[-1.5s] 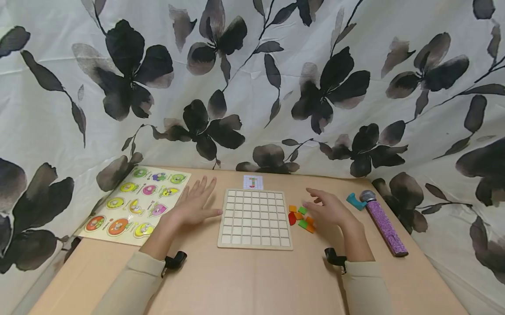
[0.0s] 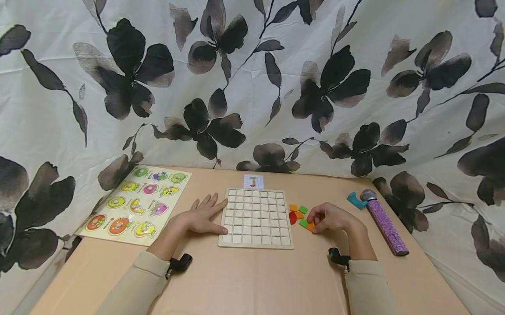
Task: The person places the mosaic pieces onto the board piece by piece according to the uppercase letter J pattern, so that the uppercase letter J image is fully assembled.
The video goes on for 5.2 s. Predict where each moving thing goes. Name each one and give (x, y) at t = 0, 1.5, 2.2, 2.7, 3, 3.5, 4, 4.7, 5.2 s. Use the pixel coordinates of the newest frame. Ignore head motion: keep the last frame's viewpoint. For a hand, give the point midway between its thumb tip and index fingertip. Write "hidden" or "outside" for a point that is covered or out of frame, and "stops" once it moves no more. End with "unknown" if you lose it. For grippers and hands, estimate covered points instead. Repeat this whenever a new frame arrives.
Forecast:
orange square mosaic tile: (311, 227) (312, 229) (307, 220) (296, 203) (287, 197) (271, 193) (259, 187) (252, 191) (249, 197)
right hand: (310, 228) (312, 231) (306, 221) (295, 203) (286, 199) (270, 194) (258, 188) (251, 193) (247, 198)

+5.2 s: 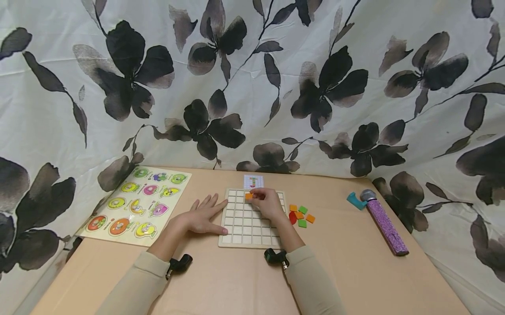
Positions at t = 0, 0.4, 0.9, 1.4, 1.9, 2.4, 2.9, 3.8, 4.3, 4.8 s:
right hand: (247, 198) (247, 200) (247, 200) (247, 200) (247, 200) (248, 194) (252, 189) (284, 184) (294, 192) (300, 199)

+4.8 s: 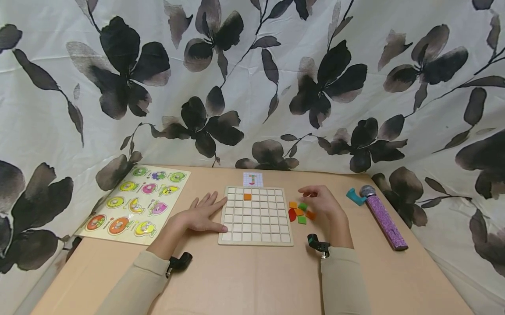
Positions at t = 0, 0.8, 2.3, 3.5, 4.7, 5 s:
green square mosaic tile: (302, 207) (301, 206) (302, 205) (278, 191) (258, 190) (257, 191)
right hand: (300, 196) (301, 205) (303, 202) (279, 191) (257, 191) (257, 191)

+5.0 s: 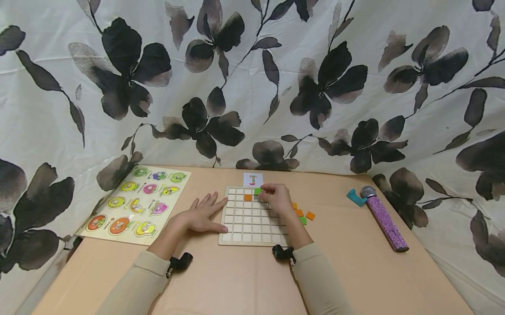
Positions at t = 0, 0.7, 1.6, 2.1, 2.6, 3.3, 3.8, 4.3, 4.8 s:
right hand: (258, 192) (257, 196) (255, 198) (256, 195) (256, 191) (272, 186) (285, 189) (291, 194) (291, 200)

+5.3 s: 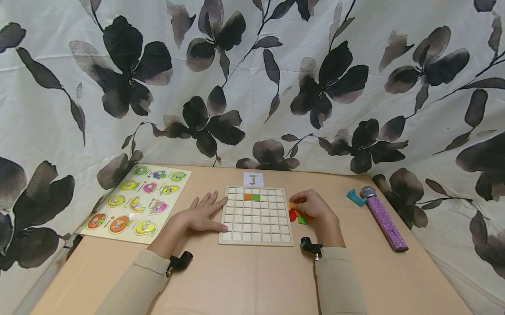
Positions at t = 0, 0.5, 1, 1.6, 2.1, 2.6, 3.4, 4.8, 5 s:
orange square mosaic tile: (292, 205) (292, 205) (293, 203) (289, 195) (282, 191) (276, 190) (268, 192) (265, 198) (265, 198)
right hand: (290, 205) (291, 205) (292, 203) (288, 193) (283, 191) (275, 190) (268, 193) (264, 198) (264, 198)

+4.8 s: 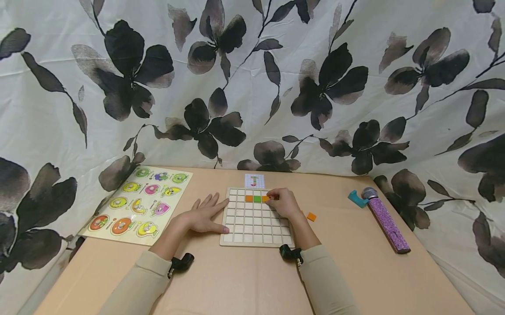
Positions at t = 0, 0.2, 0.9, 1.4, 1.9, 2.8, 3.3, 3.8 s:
right hand: (265, 199) (265, 199) (265, 199) (269, 192) (274, 191) (296, 194) (306, 200) (309, 210)

